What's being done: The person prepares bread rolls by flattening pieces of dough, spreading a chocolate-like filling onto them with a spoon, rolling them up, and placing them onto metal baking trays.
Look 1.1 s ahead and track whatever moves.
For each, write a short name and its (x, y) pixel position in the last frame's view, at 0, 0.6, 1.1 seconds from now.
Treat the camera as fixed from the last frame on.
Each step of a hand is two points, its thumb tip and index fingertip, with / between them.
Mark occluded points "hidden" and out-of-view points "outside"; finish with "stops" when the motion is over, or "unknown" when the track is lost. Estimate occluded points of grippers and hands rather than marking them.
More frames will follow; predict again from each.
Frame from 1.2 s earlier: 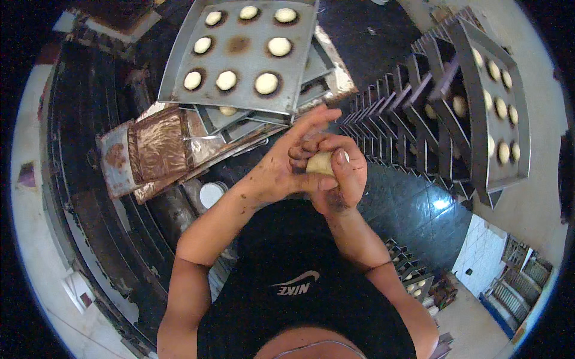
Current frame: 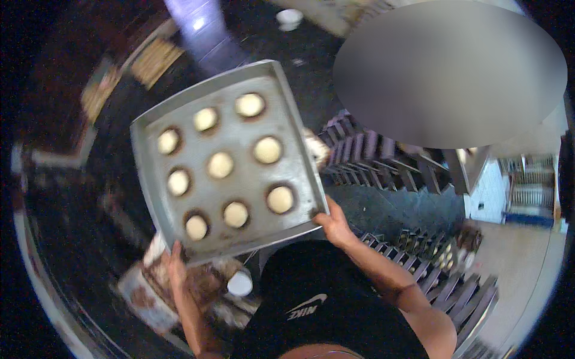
metal baking tray with dough rolls: (225, 163) (503, 139) (485, 130)
filled dough ball: (220, 165) (493, 117) (475, 115)
left hand: (176, 244)/(174, 241) (425, 136)/(416, 121) (430, 141)/(408, 137)
right hand: (316, 216)/(314, 199) (504, 181)/(501, 167) (488, 181)/(477, 177)

